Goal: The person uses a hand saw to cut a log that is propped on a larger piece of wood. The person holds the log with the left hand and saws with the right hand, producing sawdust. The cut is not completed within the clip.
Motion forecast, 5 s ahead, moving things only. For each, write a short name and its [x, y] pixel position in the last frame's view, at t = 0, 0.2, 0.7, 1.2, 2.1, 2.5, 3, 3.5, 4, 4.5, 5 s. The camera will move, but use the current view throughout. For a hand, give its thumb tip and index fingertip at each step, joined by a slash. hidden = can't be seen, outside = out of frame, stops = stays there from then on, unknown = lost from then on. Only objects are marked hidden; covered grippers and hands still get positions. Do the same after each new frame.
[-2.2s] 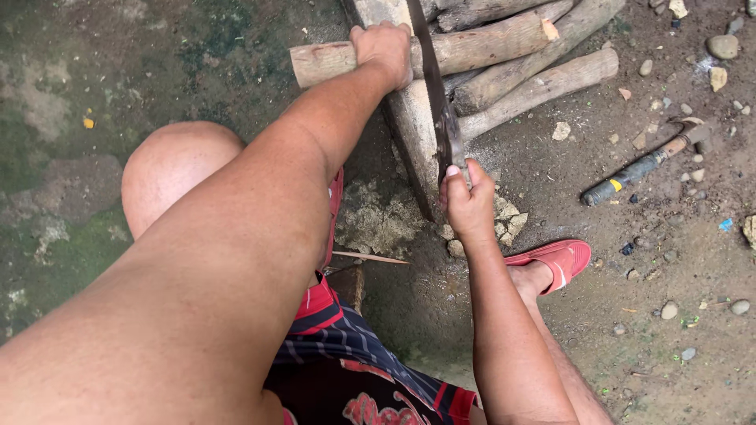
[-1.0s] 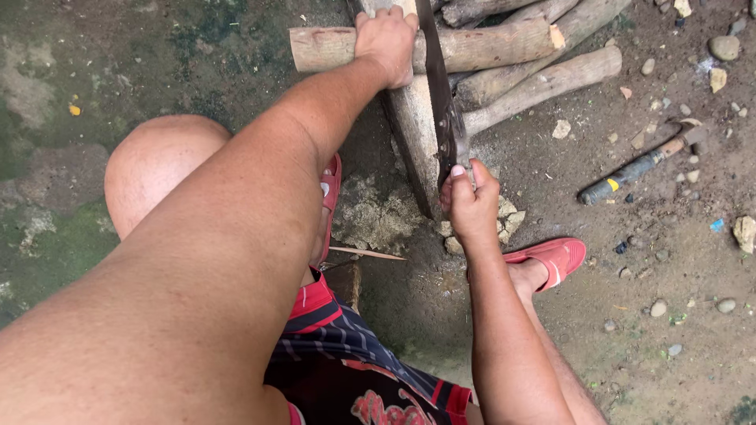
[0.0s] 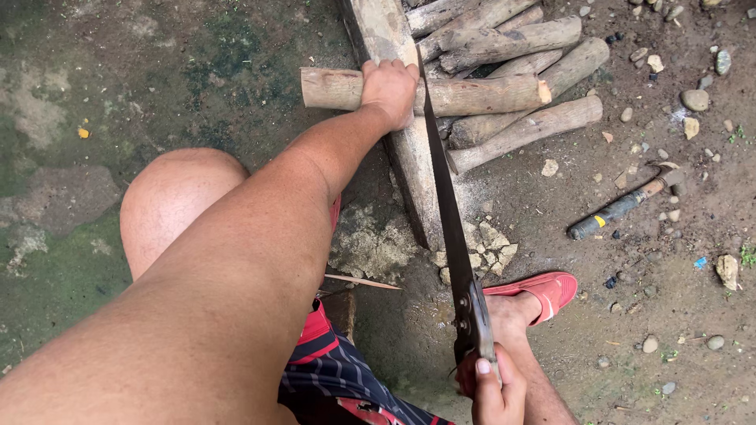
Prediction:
hand saw with dark blade: [451, 224] [442, 181] [433, 114] [452, 234] [441, 145] [455, 224] [437, 112] [443, 166] [445, 169] [439, 107] [462, 249]
right hand: [483, 358]/[470, 367] [472, 286]/[464, 300] [446, 182]/[444, 198] [477, 371]/[466, 378] [455, 223]/[452, 238] [486, 357]/[476, 365] [446, 177]/[444, 190] [457, 251]/[455, 266] [463, 256]/[461, 269] [446, 173]/[444, 185] [492, 386]/[480, 388]

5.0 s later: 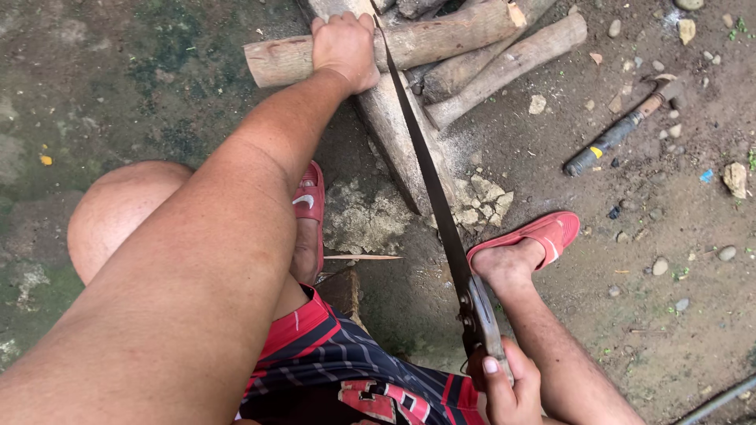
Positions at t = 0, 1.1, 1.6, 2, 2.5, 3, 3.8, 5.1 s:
hand saw with dark blade: [444, 218] [426, 177] [402, 99] [402, 102] [434, 189] [393, 62] [438, 206] [393, 69]
right hand: [489, 356]/[477, 359] [464, 300]/[454, 298] [432, 198]/[432, 209] [435, 194]/[435, 208] [476, 317]/[469, 327] [417, 141]/[412, 149] [485, 338]/[476, 345] [409, 137]/[408, 150]

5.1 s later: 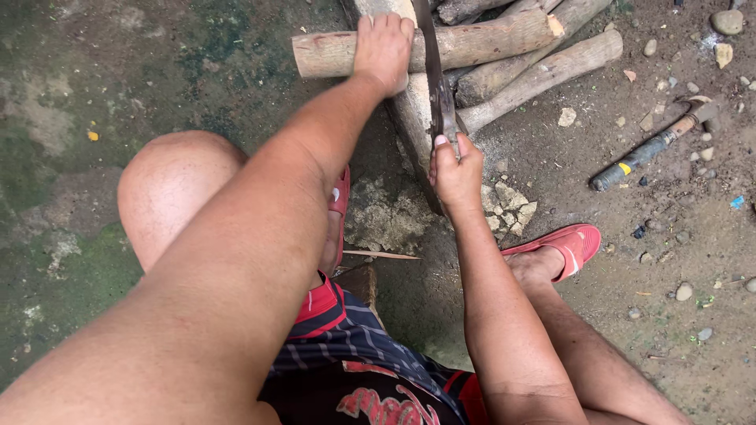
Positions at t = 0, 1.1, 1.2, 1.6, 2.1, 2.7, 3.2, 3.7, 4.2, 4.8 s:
hand saw with dark blade: [433, 71] [433, 83] [432, 83] [429, 80] [427, 75] [457, 201] [441, 114] [433, 111] [452, 185] [440, 178]
left hand: [388, 63]/[397, 28] [404, 69]/[405, 34] [406, 67]/[408, 33] [405, 47]/[406, 28] [402, 48]/[402, 28] [403, 71]/[406, 39] [405, 67]/[408, 35] [401, 66]/[404, 28] [400, 61]/[402, 30] [386, 68]/[391, 25]
right hand: [440, 139]/[438, 151] [435, 159]/[430, 171] [435, 157]/[431, 170] [438, 156]/[431, 168] [443, 151]/[437, 165] [487, 330]/[476, 342] [473, 200]/[469, 216] [454, 201]/[453, 212] [489, 306]/[481, 323] [463, 298]/[460, 311]

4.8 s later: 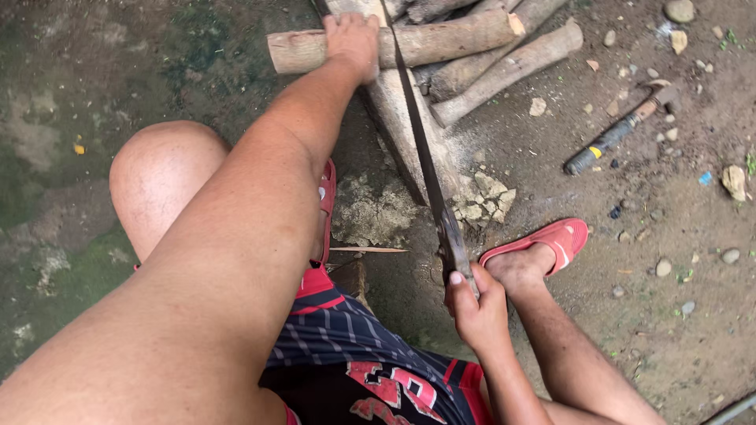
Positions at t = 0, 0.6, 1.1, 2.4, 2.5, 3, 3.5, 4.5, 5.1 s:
hand saw with dark blade: [426, 163] [435, 160] [458, 199] [425, 123] [427, 148] [416, 69] [418, 84] [415, 75] [442, 162]
pale log with orange chipped end: [396, 46] [407, 44] [414, 52] [397, 38] [393, 44] [410, 47] stops
left hand: [370, 67]/[372, 26] [376, 61]/[376, 25] [374, 62]/[379, 35] [371, 52]/[374, 36] [372, 49]/[372, 30] [377, 67]/[376, 36] stops
right hand: [455, 275]/[453, 289] [458, 283]/[454, 288] [503, 333]/[486, 334] [451, 213]/[450, 229] [462, 252]/[456, 257] [444, 150]/[444, 166] [440, 161]/[438, 175] [438, 140]/[437, 154] [481, 273]/[472, 286]

